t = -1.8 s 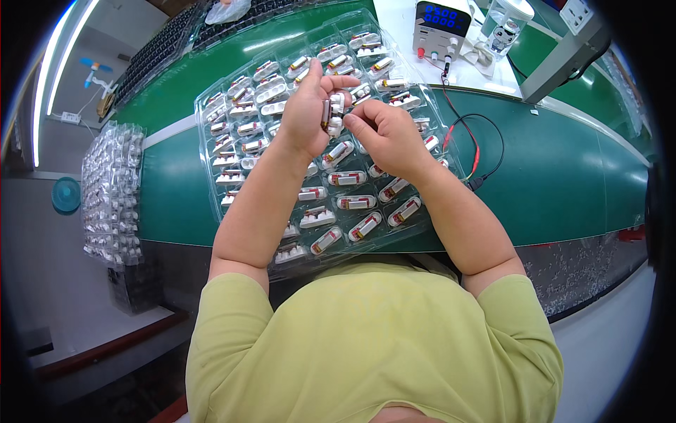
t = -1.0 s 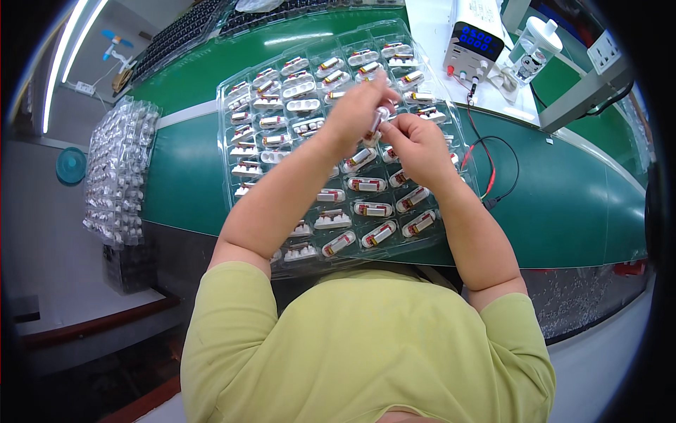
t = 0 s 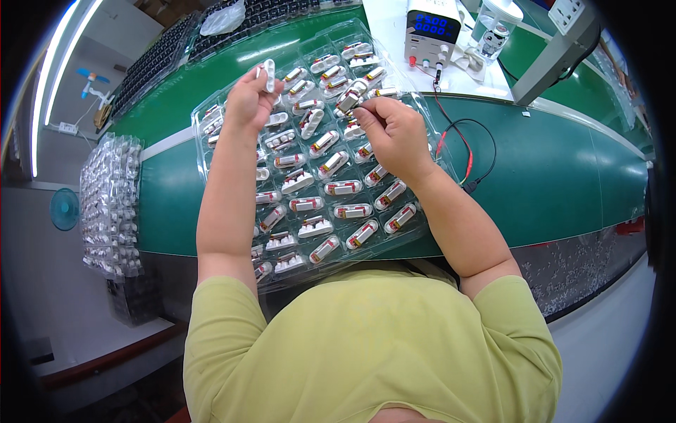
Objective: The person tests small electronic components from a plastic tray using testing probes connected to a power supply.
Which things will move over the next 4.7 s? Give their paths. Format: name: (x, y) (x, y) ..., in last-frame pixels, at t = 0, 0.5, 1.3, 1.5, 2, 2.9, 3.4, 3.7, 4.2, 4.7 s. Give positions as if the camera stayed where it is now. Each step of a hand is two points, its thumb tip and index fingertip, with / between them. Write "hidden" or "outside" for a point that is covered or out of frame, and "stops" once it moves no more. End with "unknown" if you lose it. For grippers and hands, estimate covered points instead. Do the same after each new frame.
white oval battery module: (351, 97) (351, 112) (286, 57) (292, 63) (289, 67) stops
white oval battery module: (268, 75) (326, 118) (330, 122) (331, 123) (333, 125) (348, 102) (343, 111) (347, 104) (344, 117) (348, 114)
white oval battery module: (266, 94) (266, 94) (266, 94) (266, 94) (266, 94) (260, 91) (258, 90) (289, 96) (319, 141) (328, 147)
left hand: (262, 71)/(261, 66) (348, 129)/(352, 98) (282, 63)/(275, 58) (287, 66)/(278, 63) (313, 76)/(353, 92) (284, 68)/(271, 79) (264, 87)/(247, 79) (271, 93)/(283, 91) (319, 139)/(333, 111) (345, 139)/(343, 95)
right hand: (359, 115)/(361, 113) (360, 116)/(363, 122) (366, 107)/(372, 126) (365, 109)/(370, 127) (345, 128)/(351, 137) (358, 118)/(364, 120) (358, 119)/(362, 113) (358, 115)/(362, 120) (352, 124)/(361, 129) (345, 137)/(359, 136)

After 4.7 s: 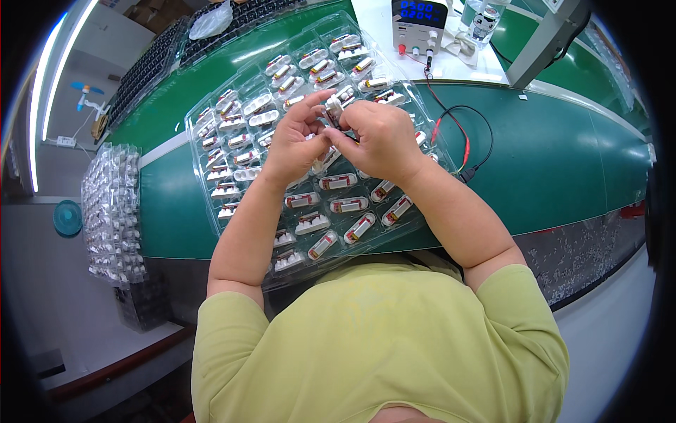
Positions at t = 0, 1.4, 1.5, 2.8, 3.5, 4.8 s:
white oval battery module: (334, 108) (457, 63) stops
white oval battery module: (316, 143) hidden hidden (326, 146) (326, 125) (324, 137)
white oval battery module: (258, 104) (258, 104) (258, 104) (258, 104) (258, 104) (308, 155)
left hand: (336, 133)/(331, 89) (447, 66)/(437, 60) (450, 67)/(440, 60) (311, 89)/(342, 108) (303, 86)/(308, 89) (329, 157)/(321, 117)
right hand: (334, 131)/(349, 129) (325, 162)/(313, 153) (324, 160)/(311, 150) (331, 148)/(341, 148) (338, 138)/(343, 136) (334, 139)/(344, 141)

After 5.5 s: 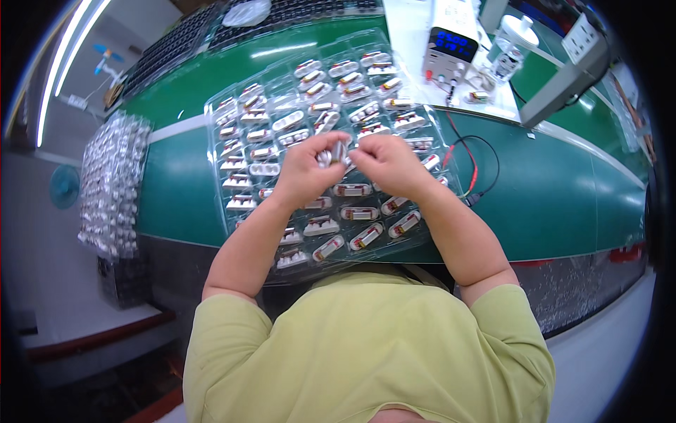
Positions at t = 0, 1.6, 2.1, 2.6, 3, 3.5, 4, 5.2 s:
white oval battery module: (340, 152) (278, 93) stops
white oval battery module: (324, 159) (344, 144) (344, 138) (345, 131) (338, 144) (332, 176) (327, 187) (282, 106)
white oval battery module: (288, 121) (288, 121) (288, 121) (276, 112) (295, 195) (315, 187) (315, 198) (324, 170)
left hand: (336, 161)/(338, 134) (322, 100)/(364, 116) (355, 115)/(366, 129) (281, 123)/(275, 107) (280, 191)/(289, 165) (339, 188)/(337, 159) (330, 198)/(331, 164) (301, 122)/(339, 134)
right hand: (355, 153)/(362, 160) (352, 148)/(361, 155) (353, 152)/(360, 160) (359, 141)/(363, 134) (356, 147)/(358, 141) (343, 178)/(351, 180) (334, 191)/(347, 190) (337, 171)/(347, 177)

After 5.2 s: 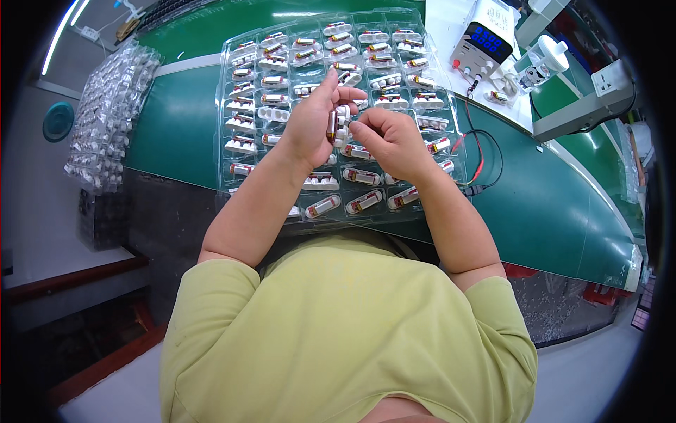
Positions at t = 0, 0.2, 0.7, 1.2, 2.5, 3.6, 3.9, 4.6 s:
white oval battery module: (339, 124) (343, 122) (357, 125) (369, 93) (348, 127) (310, 76) stops
white oval battery module: (306, 90) (306, 90) (306, 90) (317, 88) (334, 132) (340, 121) (347, 123) (365, 98)
left hand: (326, 73)/(361, 94) (331, 75)/(365, 97) (350, 86)/(375, 108) (325, 86)/(322, 82) (347, 139)/(360, 109) (338, 72)/(363, 91) (348, 77)/(371, 99) (312, 109)/(311, 99)
right hand: (352, 129)/(359, 137) (351, 131)/(360, 138) (360, 141)/(364, 146) (372, 113)/(380, 114) (354, 131)/(359, 138) (356, 123)/(360, 135) (356, 128)/(362, 138) (372, 112)/(375, 117)

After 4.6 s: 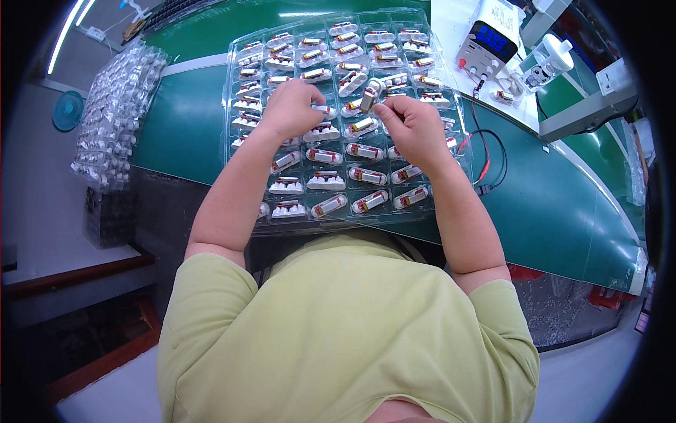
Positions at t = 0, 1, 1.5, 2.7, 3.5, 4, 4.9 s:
white oval battery module: (370, 96) (362, 113) (352, 122) (317, 91) stops
white oval battery module: (322, 111) (344, 120) (340, 128) (339, 135) (360, 101) (357, 105) (355, 122)
white oval battery module: (322, 133) (322, 133) (322, 133) (322, 133) (322, 133) (327, 128) (335, 128)
left hand: (318, 108)/(316, 98) (364, 137)/(370, 96) (352, 137)/(362, 108) (327, 86)/(361, 104) (326, 124)/(315, 124) (328, 138)/(313, 134) (347, 139)/(340, 111)
right hand: (377, 111)/(380, 116) (371, 117)/(376, 122) (357, 130)/(363, 138) (349, 136)/(357, 143) (373, 116)/(378, 113) (377, 117)/(380, 115) (363, 127)/(364, 125)

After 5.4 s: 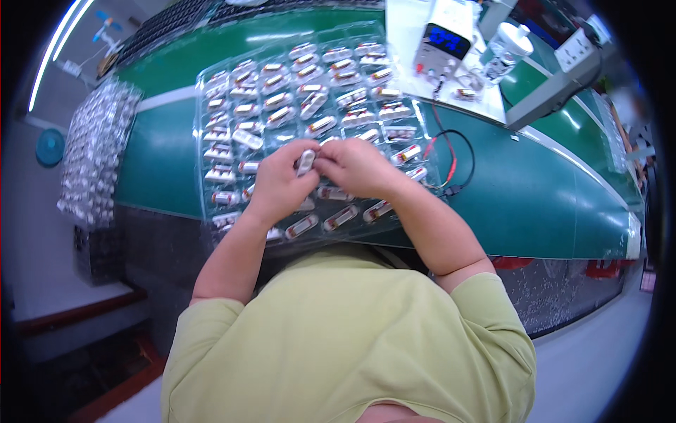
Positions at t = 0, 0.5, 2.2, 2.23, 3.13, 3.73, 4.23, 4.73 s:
white oval battery module: (306, 162) (278, 127) (280, 136) stops
white oval battery module: hidden hidden (321, 148) (320, 148) (315, 141) (311, 147) (300, 160) (282, 154)
white oval battery module: (297, 177) (297, 177) hidden hidden (289, 158) (295, 165) (285, 171) hidden
left hand: (308, 166)/(309, 145) (276, 133)/(280, 113) (320, 150)/(314, 137) (317, 149)/(312, 133) (278, 152)/(282, 140) (319, 171)/(312, 125) (297, 168)/(297, 143) (285, 154)/(276, 133)
right hand: (318, 163)/(322, 164) (328, 139)/(336, 146) (314, 164)/(327, 168) (314, 164)/(327, 168) (327, 146)/(334, 136) (325, 156)/(331, 155) (313, 158)/(322, 167) (324, 136)/(330, 151)

